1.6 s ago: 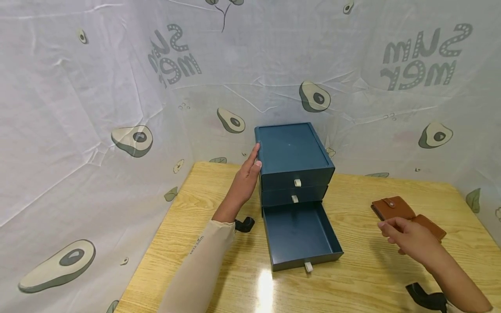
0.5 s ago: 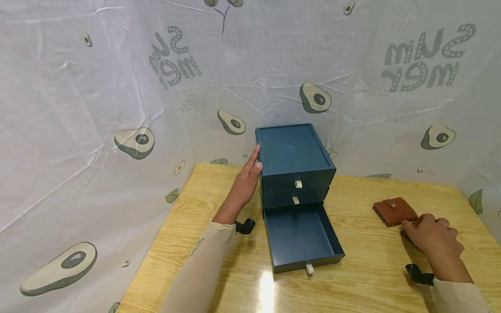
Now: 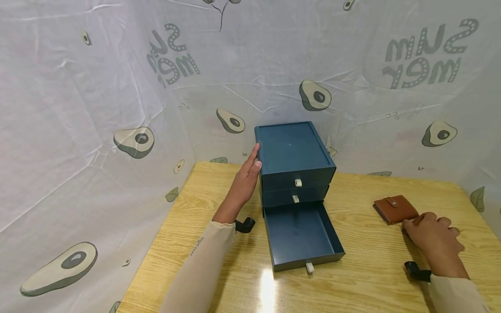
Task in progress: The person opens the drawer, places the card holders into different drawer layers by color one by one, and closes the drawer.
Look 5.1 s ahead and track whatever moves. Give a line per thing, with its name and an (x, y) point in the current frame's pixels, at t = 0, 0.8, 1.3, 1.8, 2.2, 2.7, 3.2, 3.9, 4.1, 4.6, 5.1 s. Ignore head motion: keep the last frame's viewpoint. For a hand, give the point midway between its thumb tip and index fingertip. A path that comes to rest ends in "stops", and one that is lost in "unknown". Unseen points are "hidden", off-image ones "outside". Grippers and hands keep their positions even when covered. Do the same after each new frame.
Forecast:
brown leather card holder with strap: (419, 222) (428, 226) (434, 228) (432, 225) (422, 222) (405, 218) (381, 213) (347, 223) (336, 222) (315, 221) (301, 234)
right hand: (410, 221) (415, 219) (429, 211) (430, 210) (416, 207) (394, 206) (368, 210) (334, 222) (324, 223) (304, 224) (295, 224)

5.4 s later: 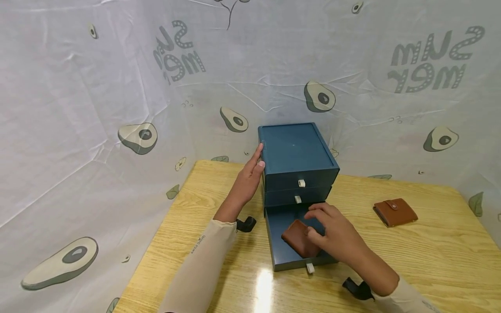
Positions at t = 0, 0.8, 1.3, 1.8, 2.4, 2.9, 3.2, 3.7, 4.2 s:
brown leather card holder with metal snap: (395, 212) (395, 212) (395, 212) (389, 211) (390, 209) (390, 209) (391, 209) (389, 213) (384, 213)
right hand: (301, 224) (344, 214) (371, 210) (375, 208) (376, 204) (376, 204) (376, 205) (373, 210) (367, 209)

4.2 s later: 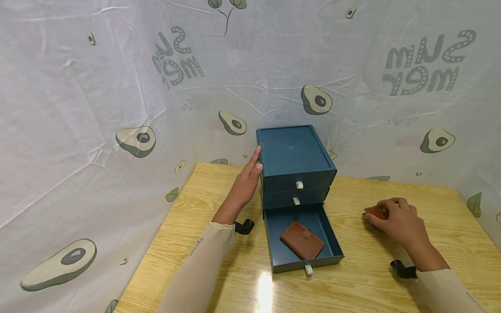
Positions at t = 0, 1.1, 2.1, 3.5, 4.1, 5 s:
brown leather card holder with metal snap: (379, 213) (364, 215) (344, 218) (307, 227) (301, 227) (305, 239)
right hand: (365, 210) (348, 213) (331, 216) (297, 224) (288, 225) (297, 221)

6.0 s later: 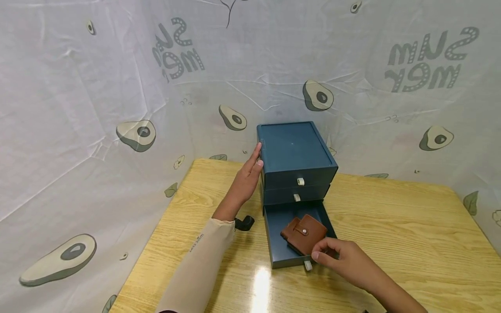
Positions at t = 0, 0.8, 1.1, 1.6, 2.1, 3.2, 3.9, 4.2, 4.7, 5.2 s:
dark blue drawer with white pull tab: (301, 236) (301, 236) (301, 235) (301, 235) (300, 233) (297, 221) (294, 212) (293, 211) (293, 209) hidden
right hand: (306, 254) (304, 274) (305, 274) (302, 272) (300, 269) (293, 245) (288, 226) (287, 222) (287, 216) unknown

